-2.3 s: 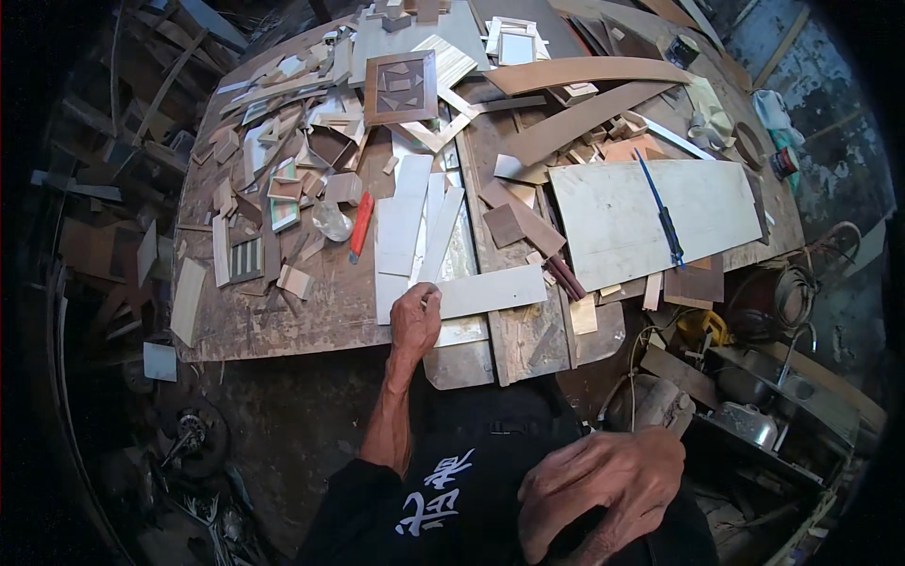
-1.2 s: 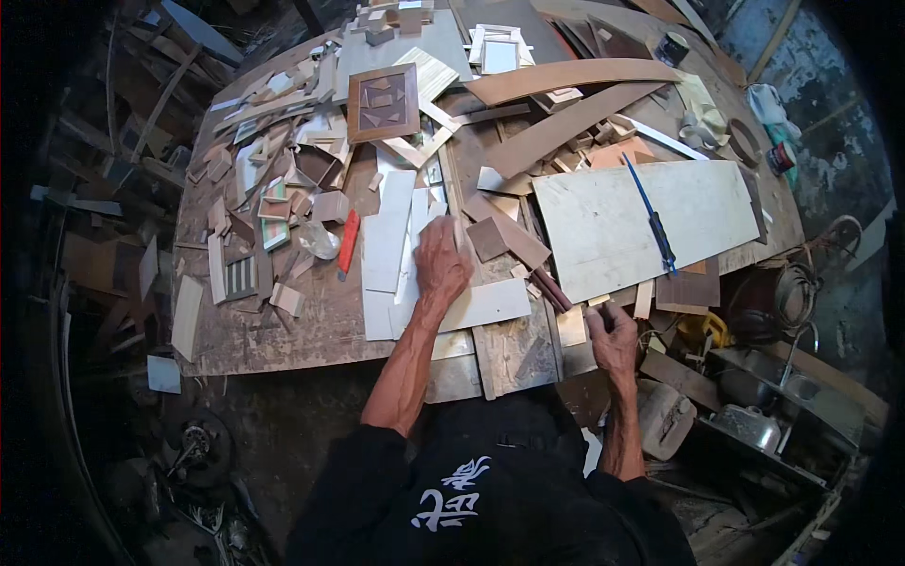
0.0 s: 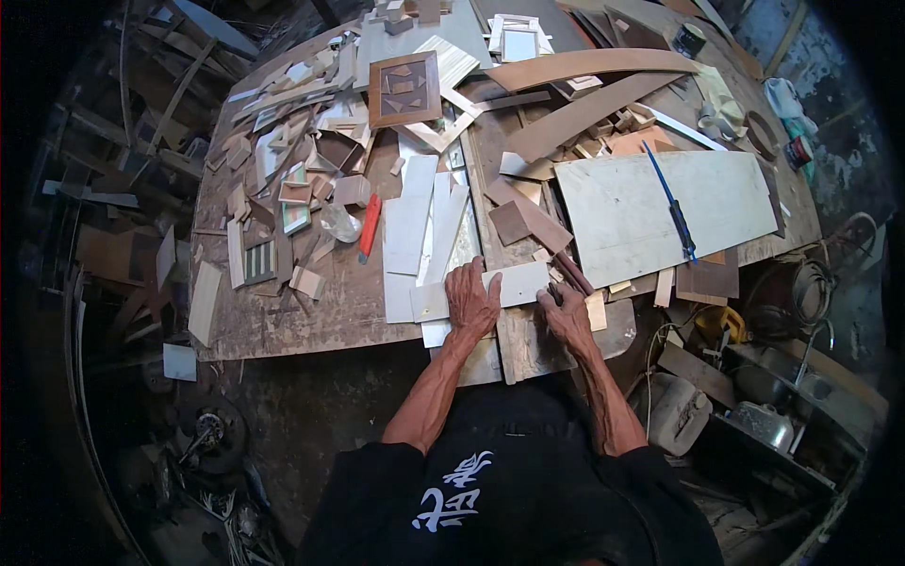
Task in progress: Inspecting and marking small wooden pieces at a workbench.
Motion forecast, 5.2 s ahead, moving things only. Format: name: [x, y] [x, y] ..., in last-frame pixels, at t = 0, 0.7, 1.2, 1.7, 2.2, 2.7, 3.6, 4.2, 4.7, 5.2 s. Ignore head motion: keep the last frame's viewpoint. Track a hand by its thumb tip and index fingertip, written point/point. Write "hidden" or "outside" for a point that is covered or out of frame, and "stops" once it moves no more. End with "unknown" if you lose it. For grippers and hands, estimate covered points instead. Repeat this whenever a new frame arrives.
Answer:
thin plywood strip, white on one side and tan on the other: [481, 290] [485, 292] [503, 288] [503, 288] [503, 288] [503, 288] [485, 292] stops
small brown wooden square: [509, 224] [509, 224] [514, 207] [545, 253] [556, 265] [502, 284] [496, 285] [494, 285] stops
black pen: [556, 294] [586, 291] [596, 320] [583, 260] [589, 261] [538, 303] [556, 306] [563, 293] stops
left hand: [499, 279]/[480, 258] [499, 269]/[481, 244] [527, 221]/[501, 186] [551, 274]/[546, 222] [549, 264]/[542, 269] [498, 296]/[476, 292] [498, 310]/[493, 267] [498, 311]/[488, 271] [496, 309]/[487, 271] [489, 311]/[483, 271]
right hand: [542, 292]/[547, 300] [568, 287]/[570, 284] [580, 316]/[579, 326] [565, 253]/[559, 266] [569, 248]/[562, 261] [520, 299]/[518, 315] [539, 302]/[537, 314] [544, 288]/[542, 303] stops

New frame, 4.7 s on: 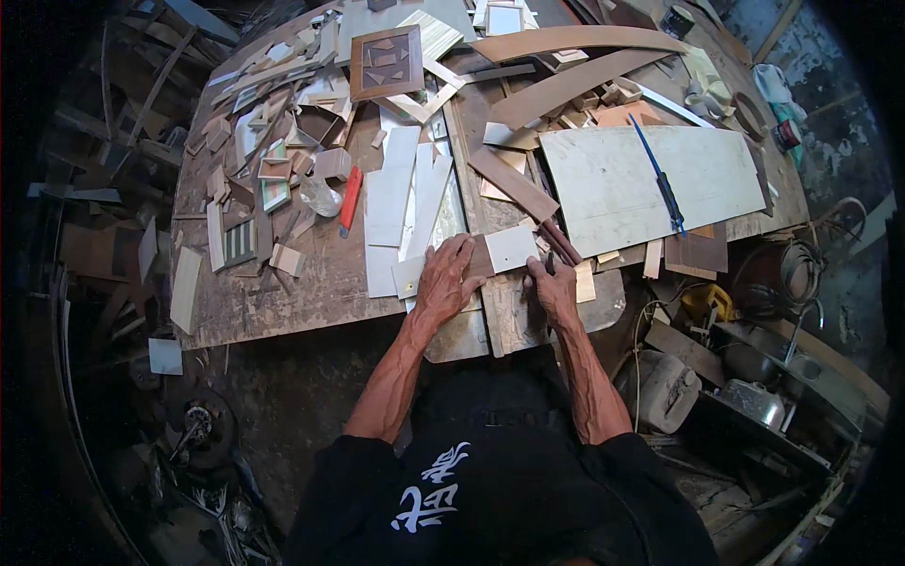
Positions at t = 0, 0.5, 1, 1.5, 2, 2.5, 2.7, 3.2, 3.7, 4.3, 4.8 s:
small brown wooden square: [475, 258] [471, 259] [472, 259] [471, 259] [472, 259] [472, 257] [472, 257] [471, 256] [471, 256] [470, 256] [445, 237]
black pen: [550, 265] [551, 264] [551, 263] [552, 264] [581, 270] [549, 258] [536, 264] [508, 263] [507, 262] [538, 288] [576, 301]
left hand: [482, 282]/[472, 242] [474, 284]/[468, 243] [474, 284]/[467, 244] [476, 285]/[467, 244] [477, 282]/[470, 241] [478, 279]/[469, 241] [478, 279]/[470, 241] [477, 281]/[469, 242] [477, 279]/[468, 242] [477, 281]/[469, 242] [451, 255]/[438, 219]
right hand: [530, 260]/[528, 275] [532, 259]/[530, 274] [532, 259]/[528, 271] [530, 259]/[528, 273] [613, 247]/[579, 253] [575, 249]/[551, 251] [539, 260]/[533, 254] [503, 264]/[500, 249] [499, 263]/[496, 248] [521, 288]/[520, 282] [573, 295]/[568, 302]

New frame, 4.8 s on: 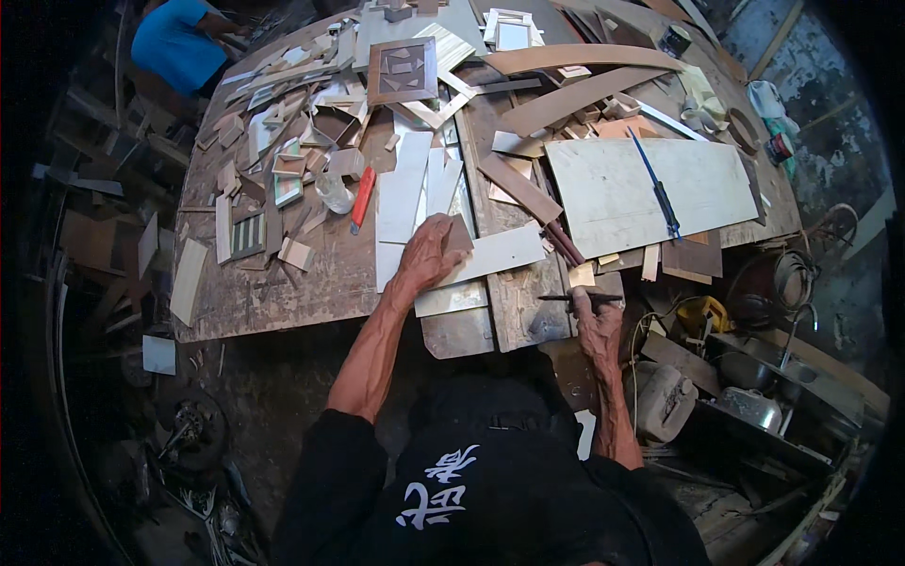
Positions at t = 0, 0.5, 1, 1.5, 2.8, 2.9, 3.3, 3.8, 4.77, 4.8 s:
small brown wooden square: [454, 236] [476, 257] [477, 255] [458, 241] [480, 273] stops
black pen: [580, 297] [559, 268] [538, 267] [530, 233] [536, 257] [540, 252] [566, 273] [565, 272] [585, 276] [586, 277]
left hand: [459, 255]/[447, 220] [481, 281]/[476, 239] [485, 279]/[479, 239] [466, 261]/[448, 212] [482, 298]/[480, 260] [485, 295]/[484, 257] stops
right hand: [577, 291]/[572, 299] [549, 267]/[546, 269] [531, 266]/[525, 256] [528, 241]/[529, 227] [528, 277]/[531, 260] [535, 263]/[533, 253] [553, 274]/[557, 263] [552, 270]/[554, 264] [575, 265]/[571, 256] [579, 265]/[573, 257]

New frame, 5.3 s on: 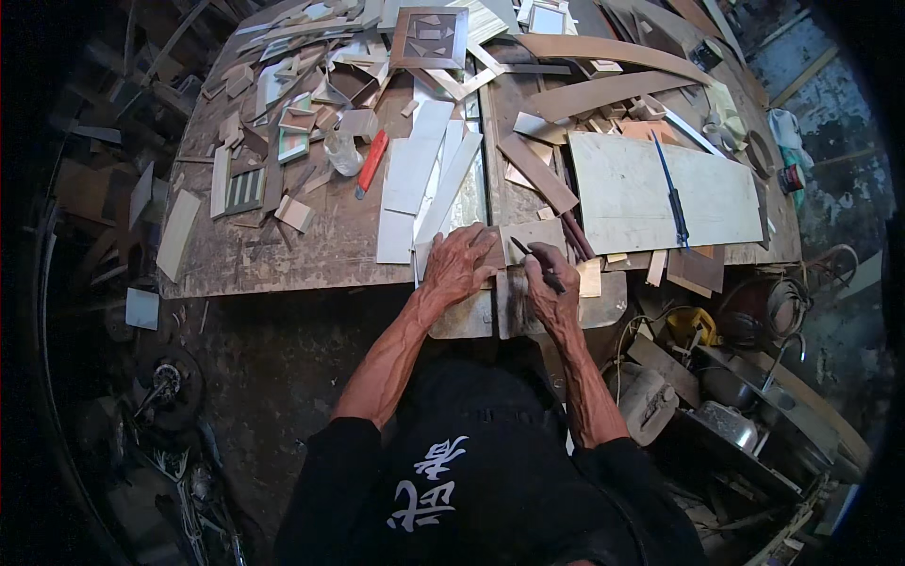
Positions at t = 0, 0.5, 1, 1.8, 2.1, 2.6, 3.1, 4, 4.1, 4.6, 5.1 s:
small brown wooden square: [489, 249] [487, 249] [490, 249] [488, 249] [488, 249] [457, 210] stops
black pen: [536, 260] [527, 251] [546, 269] [527, 248] [532, 265] [570, 286] [528, 326] [747, 437] [757, 495] hidden hidden
left hand: [489, 274]/[493, 238] [489, 274]/[495, 237] [490, 273]/[493, 238] [489, 272]/[495, 235] [487, 274]/[489, 239] [462, 232]/[457, 197] [538, 252]/[550, 260] outside [492, 563]/outside [504, 535]/[531, 534] [497, 530]/[528, 517]
right hand: [533, 260]/[532, 248] [519, 251]/[517, 244] [533, 269]/[532, 264] [517, 247]/[516, 241] [524, 273]/[533, 270] [559, 284]/[556, 296] [525, 297]/[526, 326] [726, 474]/[799, 376] [736, 532]/[712, 503] outside/[568, 556] outside/[542, 556]

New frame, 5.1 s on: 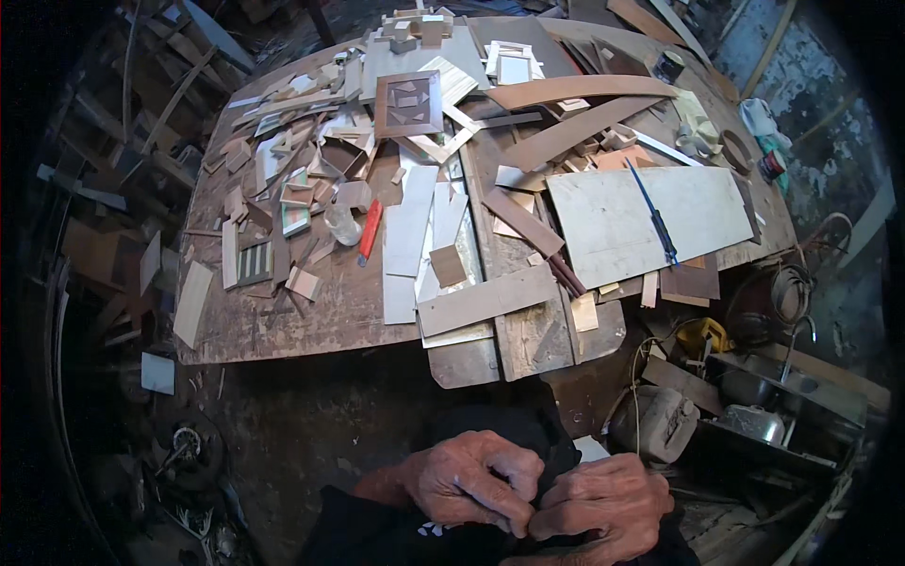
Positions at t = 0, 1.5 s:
blue narrow hand saw with black handle: [655, 215] [667, 232]
left hand: [503, 543]/[529, 529] [484, 297]/[474, 274]
right hand: outside/[541, 559] [657, 275]/[654, 281]

